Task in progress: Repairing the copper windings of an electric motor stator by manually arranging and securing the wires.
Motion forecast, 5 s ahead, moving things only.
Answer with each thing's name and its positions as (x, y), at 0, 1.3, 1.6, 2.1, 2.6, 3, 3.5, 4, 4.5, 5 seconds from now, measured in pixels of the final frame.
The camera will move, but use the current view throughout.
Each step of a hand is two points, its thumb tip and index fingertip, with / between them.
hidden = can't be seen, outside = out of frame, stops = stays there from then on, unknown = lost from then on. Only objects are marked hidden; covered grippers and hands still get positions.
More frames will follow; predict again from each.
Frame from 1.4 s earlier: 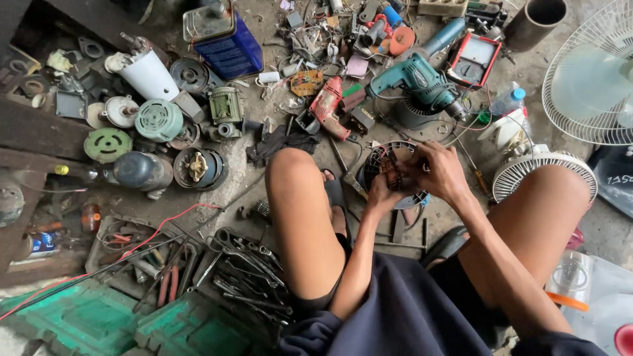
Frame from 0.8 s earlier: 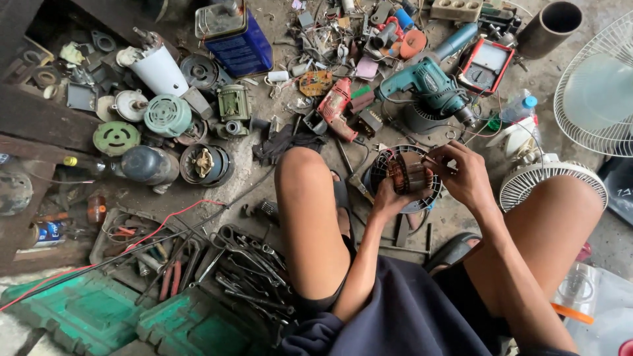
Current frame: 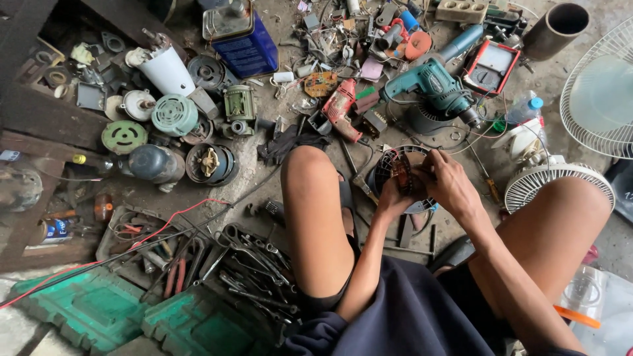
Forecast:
right hand: (417, 174)/(427, 165) (416, 172)/(430, 171) (418, 173)/(433, 172) (416, 157)/(433, 158) (428, 159)/(435, 156) (428, 173)/(439, 168) (421, 168)/(440, 169) (419, 177)/(437, 181) (423, 175)/(440, 178) (430, 175)/(442, 178)

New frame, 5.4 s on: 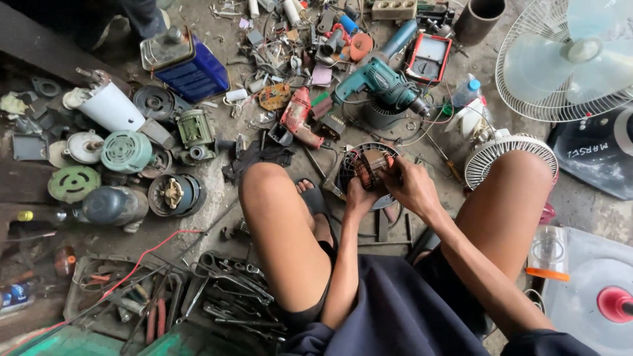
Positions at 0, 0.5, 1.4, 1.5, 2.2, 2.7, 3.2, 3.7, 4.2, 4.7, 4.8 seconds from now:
small brown sandpaper piece: (400, 157) (412, 146) (388, 170) (385, 170) hidden hidden hidden hidden hidden hidden hidden
left hand: (389, 183)/(381, 184) (393, 190)/(387, 183) (393, 191)/(388, 179) (393, 192)/(388, 179) (400, 185)/(383, 187) (403, 185)/(385, 184) (401, 186)/(385, 187) (404, 186)/(386, 187) (399, 186)/(384, 185) stops
right hand: (383, 178)/(393, 175) (404, 144)/(419, 151) (388, 177)/(394, 167) (386, 178)/(390, 168) (391, 173)/(390, 167) (387, 177)/(384, 172) (390, 172)/(392, 168) (381, 179)/(386, 174) (381, 176)/(385, 176) (373, 180)/(378, 171) (382, 181)/(386, 174)

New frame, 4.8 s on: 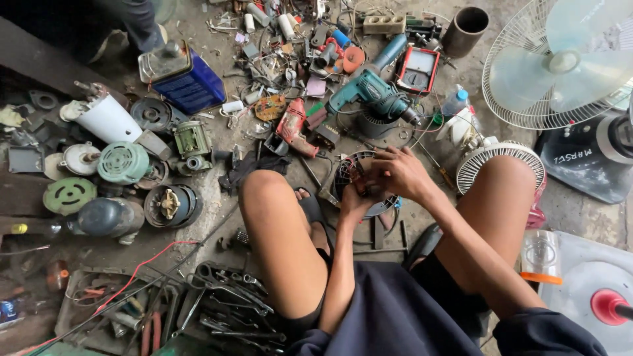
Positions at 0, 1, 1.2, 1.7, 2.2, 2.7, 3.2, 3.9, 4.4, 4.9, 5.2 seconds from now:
left hand: (389, 187)/(378, 187) (392, 187)/(379, 183) (392, 188)/(381, 184) (381, 179)/(377, 178) (382, 177)/(378, 184) (390, 179)/(384, 180) (371, 171)/(377, 180) (360, 170)/(374, 178) (360, 171)/(371, 180) (393, 186)/(382, 185) (391, 194)/(382, 187)
right hand: (375, 184)/(378, 177) (386, 167)/(390, 162) (389, 165)/(392, 159) (390, 159)/(391, 156) (385, 165)/(389, 150) (389, 163)/(389, 153) (384, 180)/(388, 169) (385, 174)/(383, 169) (387, 185)/(379, 181) (391, 185)/(385, 181) (394, 193)/(389, 186)

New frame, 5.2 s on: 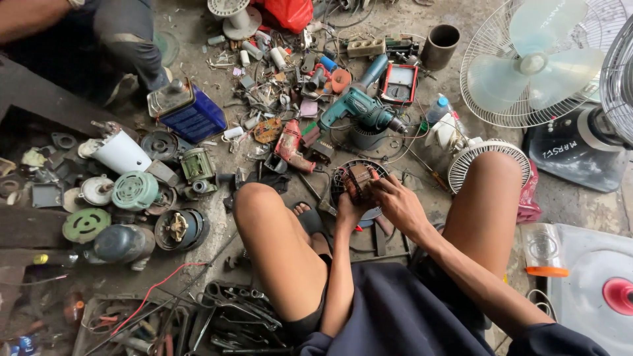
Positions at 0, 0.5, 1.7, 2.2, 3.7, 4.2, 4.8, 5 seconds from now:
left hand: (378, 202)/(369, 196) (379, 199)/(371, 192) (377, 204)/(371, 196) (376, 204)/(370, 196) (368, 206)/(362, 206) (368, 199)/(361, 204) (374, 203)/(358, 204) (374, 206)/(363, 202)
right hand: (378, 198)/(372, 191) (379, 190)/(367, 183) (372, 190)/(363, 179) (380, 202)/(364, 180) (363, 190)/(350, 174) (361, 188)/(349, 179) (365, 181)/(356, 176) (349, 176)/(352, 175)

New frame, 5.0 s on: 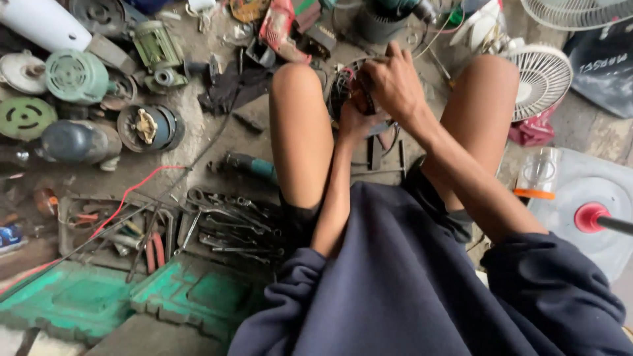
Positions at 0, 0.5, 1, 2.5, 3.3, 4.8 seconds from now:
small brown sandpaper piece: hidden (416, 65) (379, 100) (428, 70) (409, 78) (432, 73)
right hand: (365, 76)/(369, 75) (418, 71)/(417, 61) (394, 109)/(376, 101) (434, 76)/(428, 67) (414, 86)/(410, 79) (433, 79)/(434, 73)

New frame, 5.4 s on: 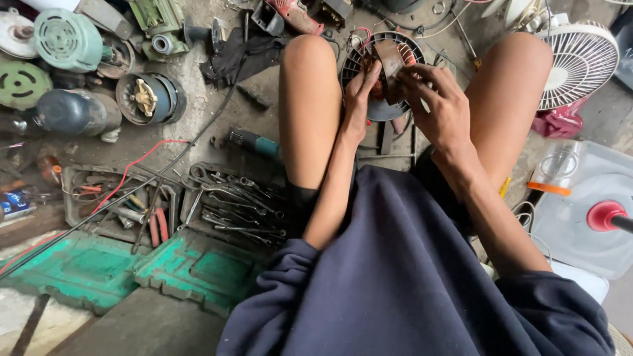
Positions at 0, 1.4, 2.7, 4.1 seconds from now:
copper-wound motor stator: (389, 71) (375, 70) (381, 64) (381, 72)
left hand: (375, 67)/(380, 85) (387, 88)/(377, 89) stops
right hand: (408, 89)/(399, 76) (382, 62)/(372, 54) (391, 49)/(389, 49) (397, 80)/(389, 73)

